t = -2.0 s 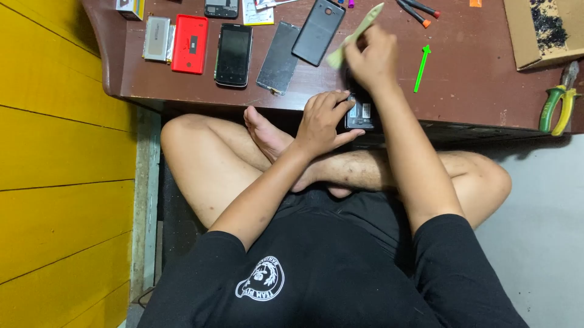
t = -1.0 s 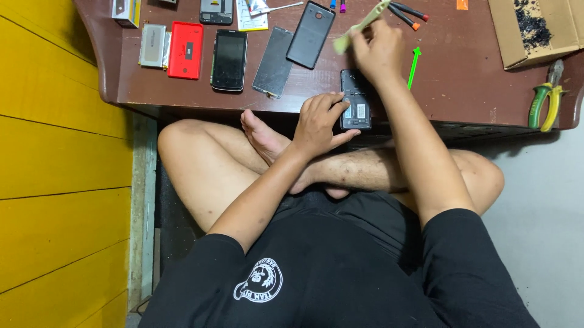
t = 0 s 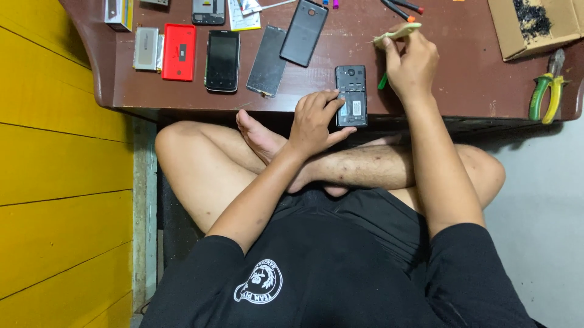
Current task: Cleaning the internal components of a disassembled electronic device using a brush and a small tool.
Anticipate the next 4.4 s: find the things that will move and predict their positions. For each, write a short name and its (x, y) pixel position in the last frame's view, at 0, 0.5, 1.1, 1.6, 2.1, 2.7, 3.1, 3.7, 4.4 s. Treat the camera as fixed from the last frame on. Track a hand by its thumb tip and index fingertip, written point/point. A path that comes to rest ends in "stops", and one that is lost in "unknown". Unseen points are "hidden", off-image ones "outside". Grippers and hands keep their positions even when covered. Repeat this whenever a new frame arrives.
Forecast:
pale green brush: (397, 34) (388, 49) (385, 50) (393, 55) (392, 56) (387, 61) (373, 66) (412, 51) (408, 47)
right hand: (389, 41)/(392, 34) (379, 57)/(379, 52) (379, 62)/(381, 63) (384, 64)/(381, 61) (381, 63)/(381, 60) (376, 69)/(375, 65) (355, 73)/(362, 77) (400, 48)/(405, 42) (396, 55)/(403, 40)

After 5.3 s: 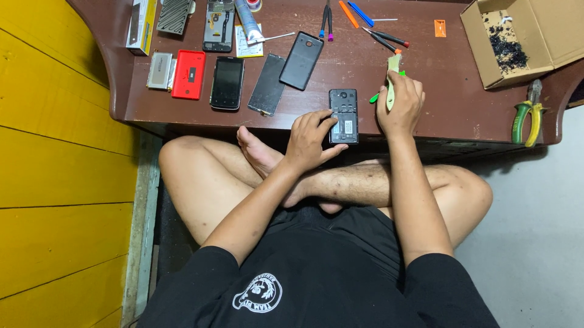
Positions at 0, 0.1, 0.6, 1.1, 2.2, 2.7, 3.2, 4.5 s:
pale green brush: (391, 80) (392, 80) (378, 75) (376, 75) (423, 66) (419, 70) (408, 71) (408, 71)
purple-capped screwdriver: (329, 20) (329, 20) (329, 20) (329, 20) (329, 20) (329, 20) (329, 20) (342, 76)
right hand: (381, 90)/(388, 74) (382, 90)/(389, 74) (352, 101)/(377, 67) (347, 107)/(376, 67) (389, 86)/(428, 61) (380, 84)/(419, 66) (334, 31)/(346, 34) (349, 72)/(354, 69)

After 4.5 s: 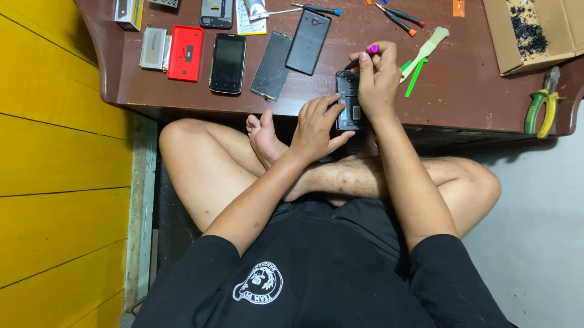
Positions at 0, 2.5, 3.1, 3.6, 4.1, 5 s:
purple-capped screwdriver: (360, 59) hidden hidden hidden (385, 61) (376, 57)

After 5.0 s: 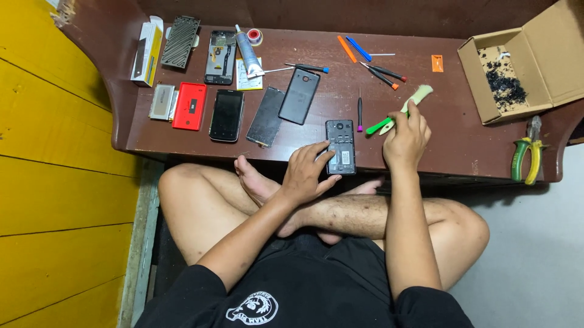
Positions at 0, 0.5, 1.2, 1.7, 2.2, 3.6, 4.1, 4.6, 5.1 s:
pale green brush: (408, 107) (414, 117) (360, 113) (420, 111) (397, 112) stops
orange pry tool: (347, 49) (347, 49) (347, 49) (347, 49) (347, 49) (347, 49) (347, 49) (337, 55) (329, 129)
right hand: (395, 123)/(389, 116) (402, 129)/(406, 105) (354, 115)/(355, 114) (408, 116)/(405, 106) (366, 123)/(370, 113) (378, 128)/(374, 121) (353, 54)/(354, 51) (359, 62)/(358, 62) (342, 123)/(341, 124)

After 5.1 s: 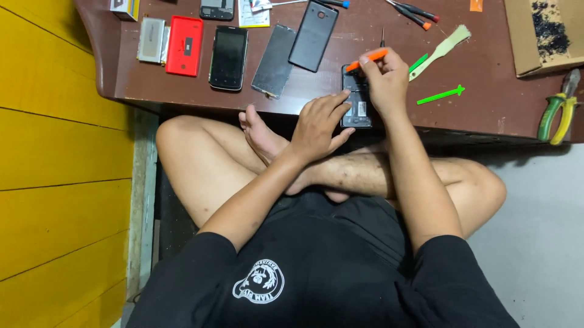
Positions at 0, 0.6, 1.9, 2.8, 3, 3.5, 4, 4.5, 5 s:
orange pry tool: (366, 60) (356, 45) (367, 46) (366, 48) (366, 47) (365, 47) (365, 47) (359, 47) (363, 45)
right hand: (366, 61)/(365, 63) (354, 62)/(354, 62) (353, 61)/(354, 61) (361, 56)/(360, 61) (360, 56)/(360, 63) stops

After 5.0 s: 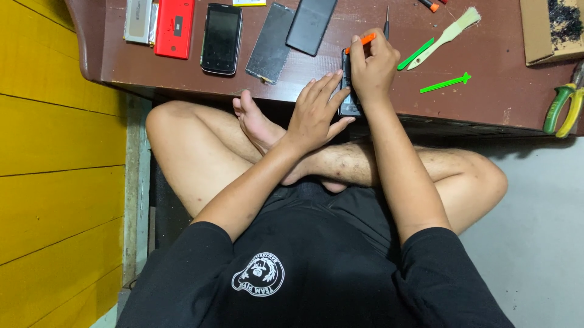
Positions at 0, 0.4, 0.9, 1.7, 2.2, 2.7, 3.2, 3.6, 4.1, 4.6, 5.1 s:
black phone with exposed back: (349, 84) (349, 84) (349, 84) (358, 67) (356, 68) (356, 67) (356, 68) stops
orange pry tool: (361, 42) (358, 41) (372, 39) (382, 50) (381, 54) (379, 55) (377, 56) (377, 54) (375, 56) (407, 43) (390, 53)
left hand: (351, 118)/(347, 86) (351, 116)/(346, 85) (355, 117)/(346, 77) (361, 74)/(353, 42) (358, 73)/(356, 28) (357, 77)/(356, 29) (356, 78)/(357, 30) (355, 77)/(355, 31) (355, 78)/(354, 32) (345, 77)/(345, 32) (341, 74)/(344, 36)
right hand: (358, 38)/(361, 48) (351, 41)/(357, 48) (364, 35)/(360, 45) (373, 49)/(380, 39) (371, 53)/(374, 44) (369, 50)/(370, 41) (367, 52)/(369, 42) (366, 49)/(368, 40) (366, 51)/(367, 43) (405, 42)/(400, 27) (384, 52)/(382, 37)

